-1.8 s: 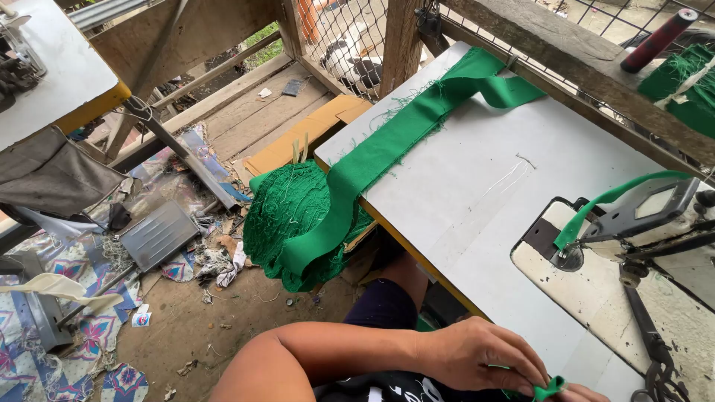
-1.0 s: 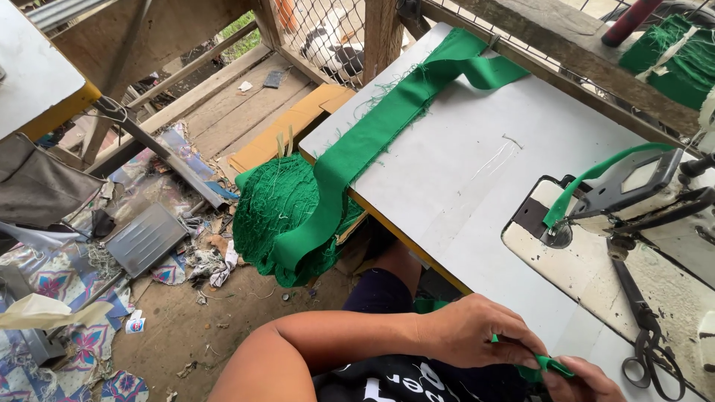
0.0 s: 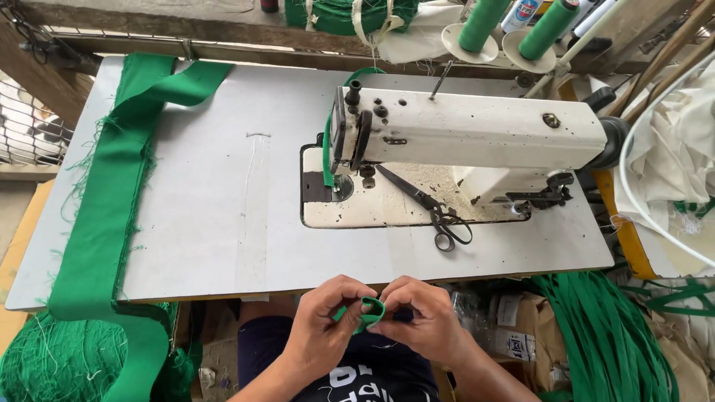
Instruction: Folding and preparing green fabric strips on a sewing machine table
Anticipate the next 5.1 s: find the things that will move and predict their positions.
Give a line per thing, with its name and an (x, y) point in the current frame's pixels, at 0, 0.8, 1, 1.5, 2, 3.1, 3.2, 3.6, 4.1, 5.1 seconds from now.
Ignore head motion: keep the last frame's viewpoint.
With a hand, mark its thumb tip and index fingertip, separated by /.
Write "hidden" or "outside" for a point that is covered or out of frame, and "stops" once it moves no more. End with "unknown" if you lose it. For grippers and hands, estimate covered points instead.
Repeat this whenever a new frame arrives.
green fabric strip: (371, 313) (373, 333) (364, 311) (369, 293) (369, 305) (359, 292) (360, 292) (336, 320) (331, 320) (325, 313)
left hand: (368, 301)/(374, 299) (360, 323)/(367, 310) (360, 285)/(359, 278) (361, 276)/(361, 271) (363, 284)/(357, 284) (360, 249)/(359, 246) (357, 254)/(359, 240) (354, 283)/(353, 268) (333, 253)/(331, 252) (317, 261)/(320, 258)
right hand: (371, 327)/(385, 311) (387, 332)/(381, 328) (387, 289)/(393, 290) (383, 287)/(389, 283) (390, 289)/(394, 287) (361, 243)/(361, 250) (360, 246)/(361, 246) (352, 276)/(350, 274) (331, 283)/(340, 279) (339, 283)/(340, 277)

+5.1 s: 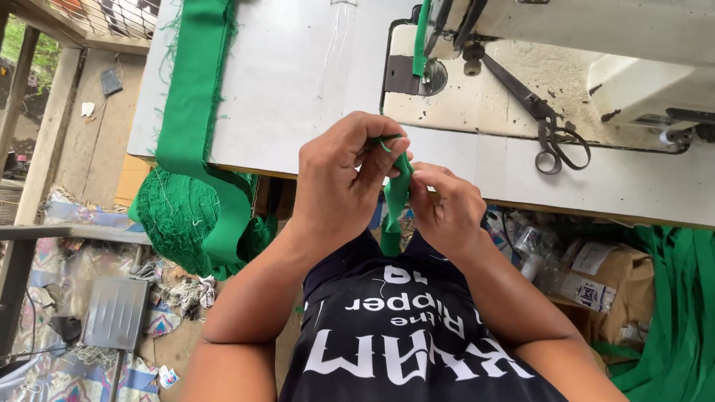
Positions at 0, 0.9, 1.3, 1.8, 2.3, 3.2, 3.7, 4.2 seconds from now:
green fabric strip: (394, 203) (402, 207) (402, 203) (406, 182) (410, 172) (413, 169) (413, 171) (409, 177)
left hand: (397, 139)/(400, 138) (409, 142)/(404, 135) (406, 130)/(415, 129) (415, 95)/(416, 97) (417, 95)/(410, 98) (423, 98)/(418, 80) (424, 88)/(420, 69) (421, 93)/(419, 72)
right hand: (414, 178)/(417, 171) (405, 195)/(413, 183) (410, 180)/(416, 171) (421, 142)/(421, 136) (420, 130)/(416, 127) (419, 124)/(418, 111) (421, 115)/(421, 100) (426, 208)/(420, 211)

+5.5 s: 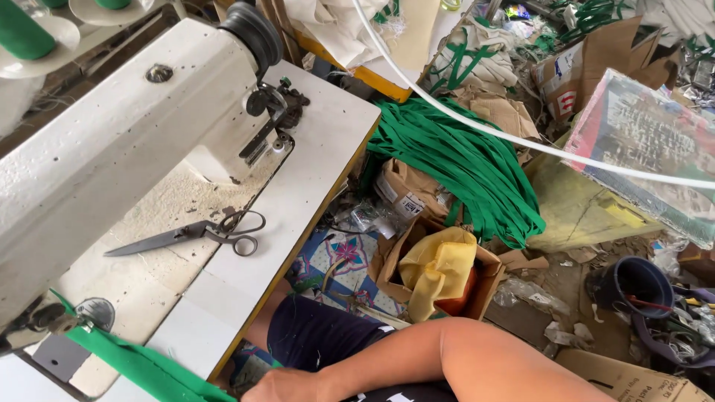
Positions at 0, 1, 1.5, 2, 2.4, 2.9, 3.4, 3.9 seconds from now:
green fabric strip: (168, 376) outside outside outside outside outside outside outside
left hand: (204, 356)/(185, 348) outside outside outside outside outside outside outside

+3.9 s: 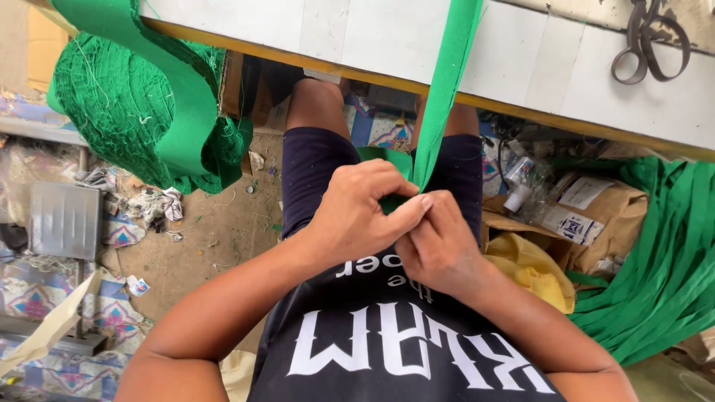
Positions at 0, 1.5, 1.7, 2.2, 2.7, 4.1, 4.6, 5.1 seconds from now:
green fabric strip: (430, 140) (433, 125) (437, 121) (444, 127) (455, 121) (445, 142) (432, 144) (427, 144)
left hand: (419, 198)/(416, 196) (431, 94)/(430, 70) (448, 73)/(429, 65) (471, 69)/(458, 70) (492, 66)/(474, 71) (447, 87)/(437, 88) (441, 92)/(421, 99) (441, 87)/(419, 100)
right hand: (400, 218)/(406, 214) (427, 185)/(425, 182) (428, 192)/(427, 185) (430, 187)/(428, 184) (432, 193)/(433, 191) (443, 189)/(441, 196) (442, 180)/(434, 190) (432, 181)/(430, 192)

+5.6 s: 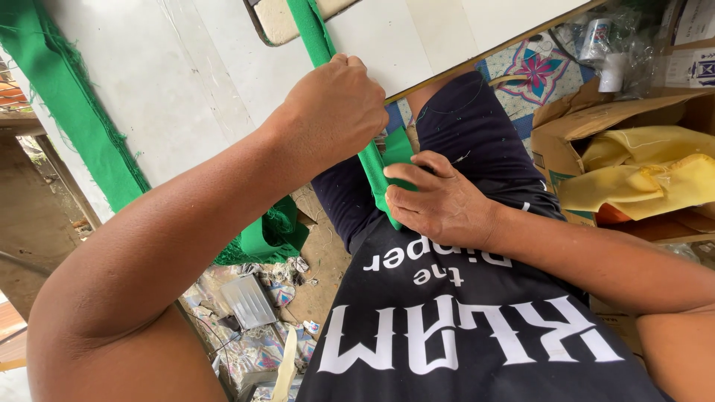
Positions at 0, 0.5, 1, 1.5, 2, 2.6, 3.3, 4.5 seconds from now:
green fabric strip: (374, 168) (369, 159) (361, 149) (344, 104) (341, 95) (341, 104) (327, 94) (322, 89)
left hand: (357, 110)/(346, 137) (363, 114)/(348, 120) (361, 123)/(356, 100) (303, 38)/(314, 29) (316, 14)/(303, 35) (312, 37)/(315, 47) (320, 44)/(300, 1) (320, 33)/outside
right hand: (390, 191)/(400, 206) (392, 196)/(395, 205) (379, 187)/(397, 200) (370, 185)/(394, 190) (365, 188)/(384, 190) (365, 203)/(377, 203) (355, 193)/(381, 202) (347, 157)/(354, 155)

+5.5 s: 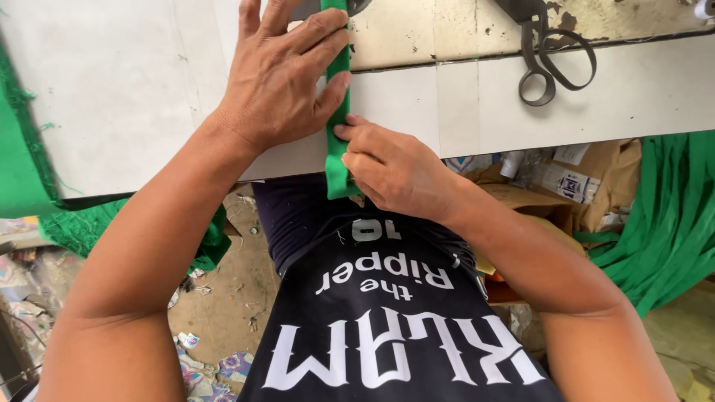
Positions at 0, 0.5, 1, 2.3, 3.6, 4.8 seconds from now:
green fabric strip: (337, 106) (344, 111) (344, 92) (338, 39) (341, 35) (348, 80)
left hand: (345, 73)/(341, 32) (347, 103)/(341, 78) unknown
right hand: (349, 163)/(349, 163) (359, 158)/(356, 162) (348, 96)/(350, 105) outside/(342, 7) (364, 206)/(372, 190) (376, 226)/(360, 204)

